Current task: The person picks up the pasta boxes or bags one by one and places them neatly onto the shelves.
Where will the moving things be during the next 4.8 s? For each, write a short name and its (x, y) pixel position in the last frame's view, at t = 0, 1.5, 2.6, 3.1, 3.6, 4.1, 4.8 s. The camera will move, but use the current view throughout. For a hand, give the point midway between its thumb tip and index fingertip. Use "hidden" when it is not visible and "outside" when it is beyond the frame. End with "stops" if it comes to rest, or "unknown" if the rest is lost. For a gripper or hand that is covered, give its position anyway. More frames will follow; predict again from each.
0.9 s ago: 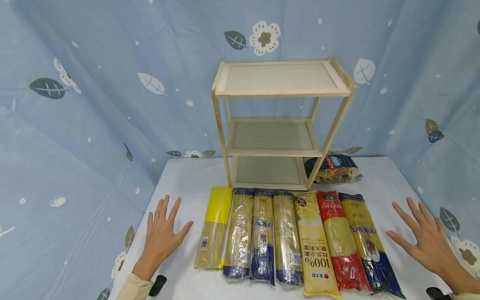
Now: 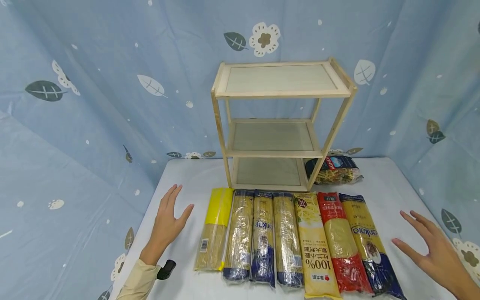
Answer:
wide blue and gold spaghetti bag: (368, 243) (366, 239) hidden (366, 234) (377, 229) (383, 220) (395, 195)
left hand: (183, 197) (213, 141) (222, 137) stops
right hand: (399, 227) (380, 274) unknown

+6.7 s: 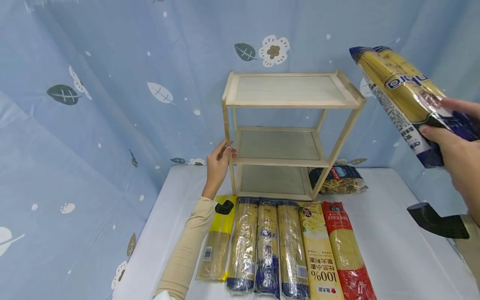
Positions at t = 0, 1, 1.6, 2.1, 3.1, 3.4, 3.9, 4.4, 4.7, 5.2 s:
wide blue and gold spaghetti bag: (411, 97) (340, 82) (324, 88) (324, 88) (329, 92) stops
right hand: (441, 113) (357, 77) (323, 89) (318, 92) (355, 146) (355, 166) (356, 195) (353, 222) (351, 233) (345, 257)

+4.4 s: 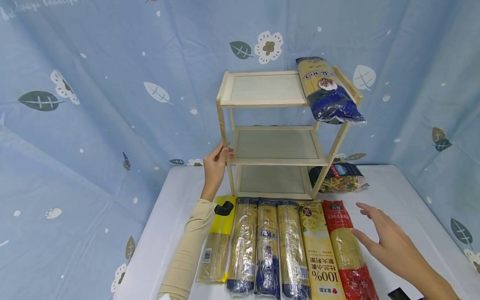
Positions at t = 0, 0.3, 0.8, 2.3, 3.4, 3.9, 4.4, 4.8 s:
red spaghetti bag: (347, 249) (347, 249) (346, 248) (368, 230) (401, 166) (413, 138) (397, 101) (384, 70)
right hand: (354, 220) (353, 232) (347, 257) (375, 246) (418, 177) (429, 148) unknown

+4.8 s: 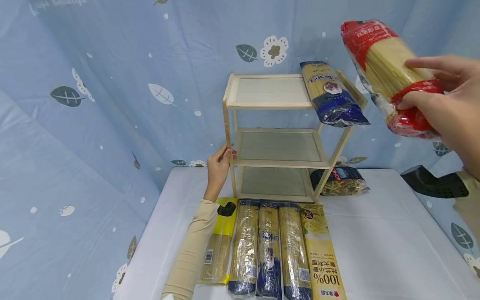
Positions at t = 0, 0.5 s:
red spaghetti bag: (391, 75) (347, 63)
right hand: (410, 73) (362, 58)

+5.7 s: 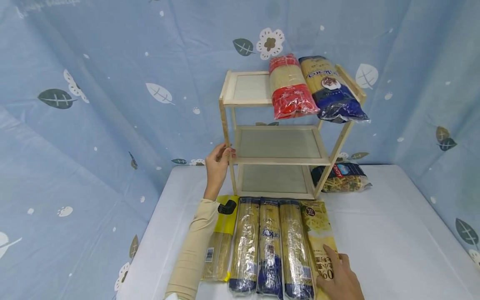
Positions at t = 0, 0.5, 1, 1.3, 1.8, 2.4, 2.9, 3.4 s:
pale yellow 100% spaghetti bag: (322, 250) (323, 246) (314, 237) (303, 233) (285, 216) (265, 171) (264, 92) (250, 78)
right hand: (321, 265) (329, 259) (323, 256) (313, 251) (298, 233) (282, 189) (269, 100) (251, 69)

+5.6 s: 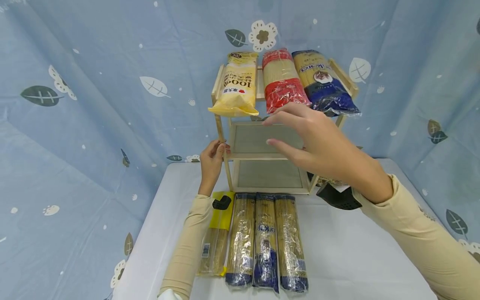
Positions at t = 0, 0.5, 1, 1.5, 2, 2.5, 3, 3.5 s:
dark bag of tricolor short pasta: (330, 181) (330, 181) (330, 181) (330, 181) (330, 181) (328, 165) (326, 167) (330, 170)
right hand: (265, 135) (287, 162) (315, 175) (341, 165) (343, 161) (337, 164) (335, 173) (333, 178)

